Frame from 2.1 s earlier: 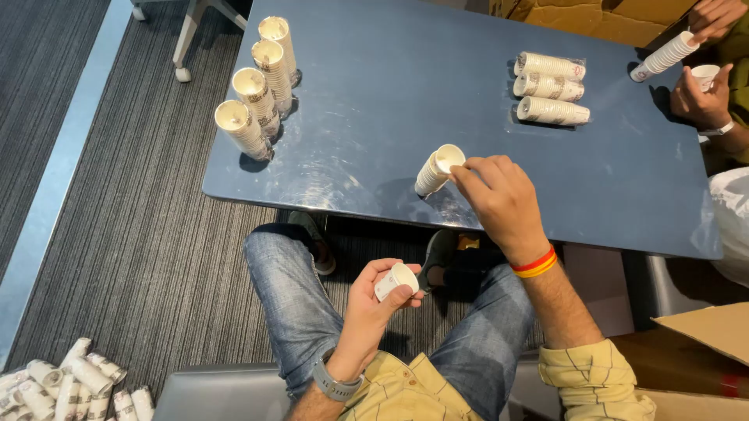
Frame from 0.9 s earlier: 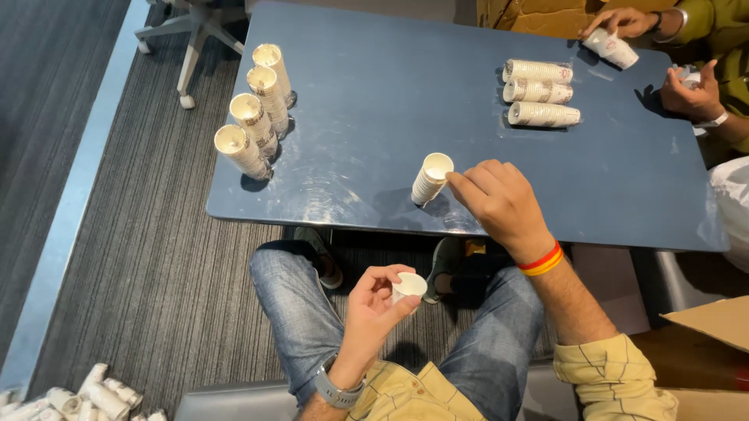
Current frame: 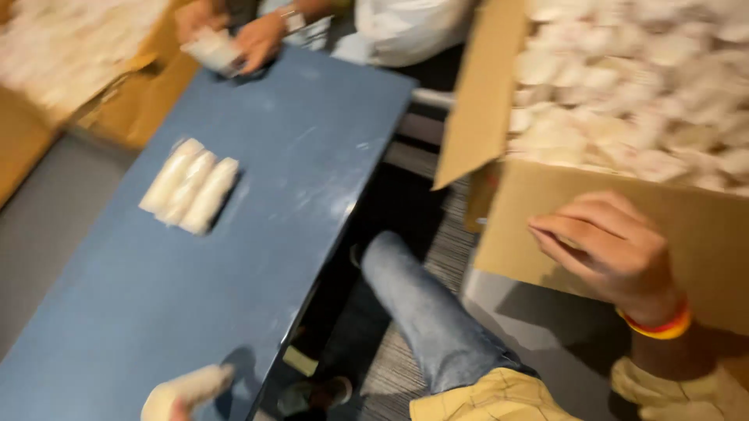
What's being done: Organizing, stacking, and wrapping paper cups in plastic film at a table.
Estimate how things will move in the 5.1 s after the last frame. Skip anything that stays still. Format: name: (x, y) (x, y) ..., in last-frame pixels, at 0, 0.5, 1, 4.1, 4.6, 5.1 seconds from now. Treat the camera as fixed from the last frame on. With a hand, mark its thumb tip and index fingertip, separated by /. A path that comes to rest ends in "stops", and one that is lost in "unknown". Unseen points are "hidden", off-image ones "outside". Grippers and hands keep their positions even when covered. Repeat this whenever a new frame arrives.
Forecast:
left hand: (213, 384)/(180, 384) (454, 272)/(445, 270) (515, 296)/(515, 285) outside outside outside
right hand: (536, 227)/(541, 218) (740, 125)/outside (734, 112)/(740, 105) unknown

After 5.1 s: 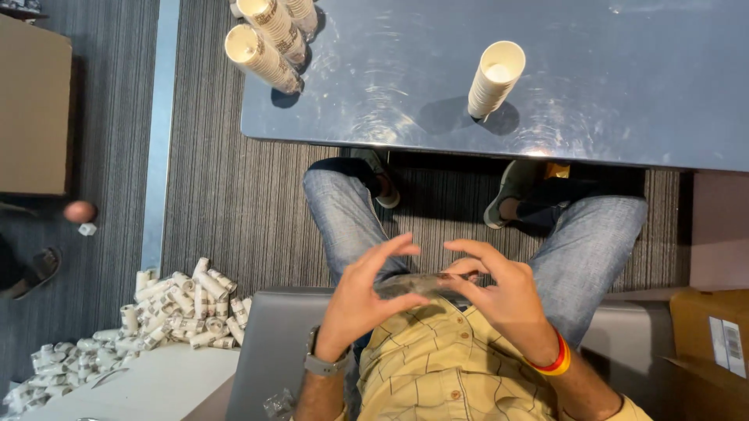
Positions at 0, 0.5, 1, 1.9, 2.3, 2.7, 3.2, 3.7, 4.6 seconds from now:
clear plastic sleeve: (419, 287) (427, 262) (423, 269) (430, 287) (414, 300) (424, 313) (435, 321) (439, 312) (400, 271)
left hand: (420, 289)/(399, 230) (433, 280)/(410, 229) (418, 277)/(413, 249) (429, 295)/(438, 265) (421, 303)/(436, 274) (436, 332)/(453, 292) (437, 340)/(463, 298) (440, 346)/(455, 306) (422, 272)/(399, 243)
right hand: (448, 278)/(450, 246) (439, 298)/(450, 264) (446, 304)/(428, 281) (441, 304)/(430, 283) (432, 319)/(416, 301) (438, 331)/(423, 317) (441, 333)/(438, 319) (449, 322)/(437, 316) (463, 103)/(501, 39)

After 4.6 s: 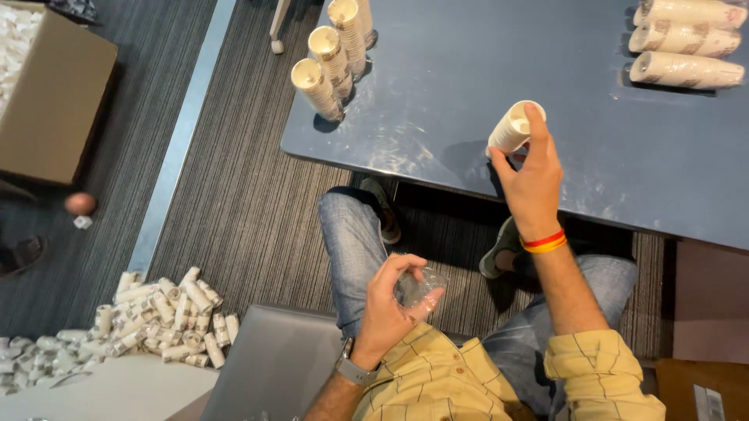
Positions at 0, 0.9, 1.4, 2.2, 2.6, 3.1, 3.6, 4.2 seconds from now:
stack of paper cups: (515, 129) (445, 287) (436, 281) (428, 288) (427, 292) (429, 296) (439, 291) (438, 301)
clear plastic sleeve: (419, 288) (425, 299) (435, 298) (430, 300) (428, 299) (429, 297) (440, 294) (432, 306)
left hand: (438, 293)/(421, 262) (457, 304)/(443, 263) (458, 302)/(445, 266) (457, 302)/(441, 270) (458, 303)/(445, 276) (447, 308)/(445, 278) (430, 277)/(452, 258) (429, 294)/(441, 253)
right hand: (491, 152)/(532, 106) (438, 320)/(450, 269) (445, 305)/(433, 263) (447, 334)/(436, 279) (457, 308)/(459, 284) (456, 306)/(457, 292) (448, 315)/(458, 263) (448, 323)/(440, 268)

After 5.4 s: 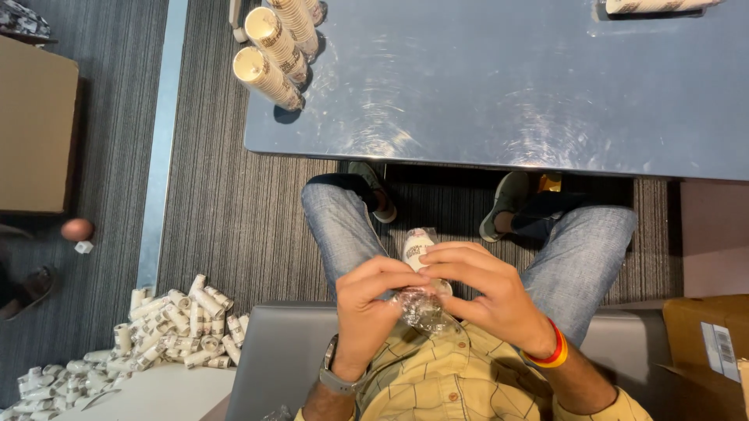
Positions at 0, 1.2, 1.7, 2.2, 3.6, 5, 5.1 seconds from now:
stack of paper cups: (421, 267) (435, 275) (410, 304) (402, 318) (254, 116) (252, 99) (248, 102)
clear plastic sleeve: (421, 292) (433, 277) (410, 302) (402, 316) (254, 116) (252, 99) (248, 102)
left hand: (418, 290)/(422, 277) (432, 271)/(435, 255) (406, 280)/(408, 273) (400, 295)/(402, 280) (278, 117)/(209, 101) (298, 99)/(233, 89) (289, 102)/(230, 94)
right hand: (433, 298)/(428, 270) (444, 260)/(450, 244) (423, 281)/(427, 259) (405, 298)/(407, 280) (494, 267)/(506, 244) (535, 279)/(548, 249) (553, 277)/(568, 249)

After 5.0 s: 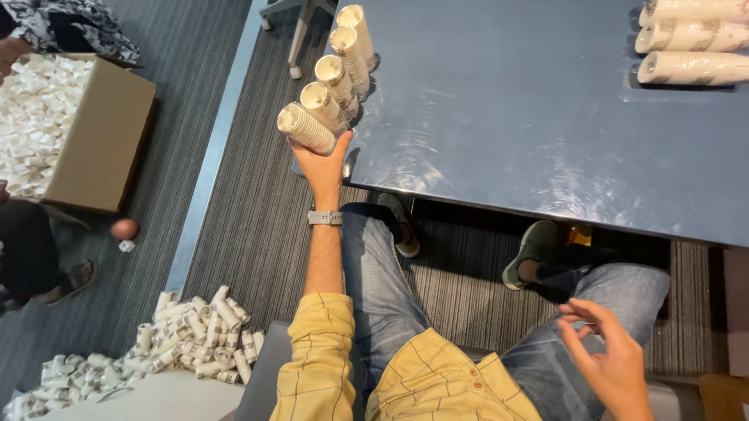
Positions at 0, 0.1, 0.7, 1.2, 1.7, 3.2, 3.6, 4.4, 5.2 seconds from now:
stack of paper cups: (308, 130) (305, 132) (408, 91) (389, 86) (389, 86) (413, 120) (312, 75) (353, 45) (355, 18)
clear plastic sleeve: (308, 130) (305, 132) (408, 91) (389, 86) (389, 86) (413, 120) (312, 75) (353, 45) (355, 18)
wrapped stack of paper cups: (324, 108) (324, 108) (324, 108) (324, 108) (312, 92) (357, 67) (354, 80) (375, 67) (378, 33)
wrapped stack of paper cups: (351, 60) (351, 60) (351, 60) (351, 60) (351, 60) (437, 31) (433, 15) outside outside
wrapped stack of paper cups: (357, 33) (357, 33) (357, 33) (357, 33) (357, 33) (357, 33) (357, 33) (484, 50) (453, 34)
left hand: (350, 134)/(296, 119) (342, 136)/(293, 124) (419, 108)/(404, 74) (342, 113)/(283, 103) (348, 98)/(305, 63) (413, 136)/(396, 103) (330, 79)/(310, 80) (408, 109)/(373, 54) (420, 79)/(386, 27)
right hand: (560, 327)/(574, 298) (578, 327)/(595, 301) (558, 321)/(570, 293) (558, 329)/(565, 305) (438, 189)/(446, 133) (465, 4)/(460, 17) (425, 27)/(433, 20) (494, 9)/outside (445, 25)/outside

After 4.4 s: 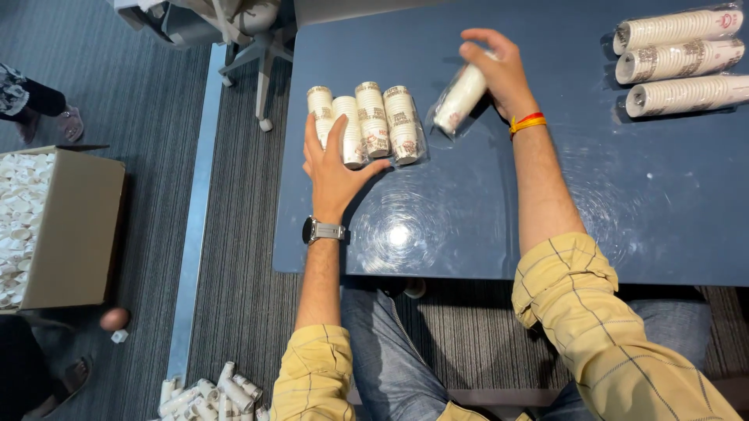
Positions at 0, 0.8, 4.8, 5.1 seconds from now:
stack of paper cups: (320, 113) (318, 84) hidden (341, 114)
clear plastic sleeve: (320, 113) (318, 84) hidden (341, 114)
wrapped stack of paper cups: (348, 131) (345, 95) hidden (374, 118)
wrapped stack of paper cups: (461, 97) (425, 87) (428, 42) (428, 42)
paper cups with red print: hidden hidden outside (687, 366)
left hand: (391, 169)/(343, 119) (398, 135)/(353, 88) (509, 346)/(497, 345) (629, 407)/(629, 326)
right hand: (463, 50)/(462, 35) (414, 74)/(430, 41) outside (708, 357)/(693, 352)

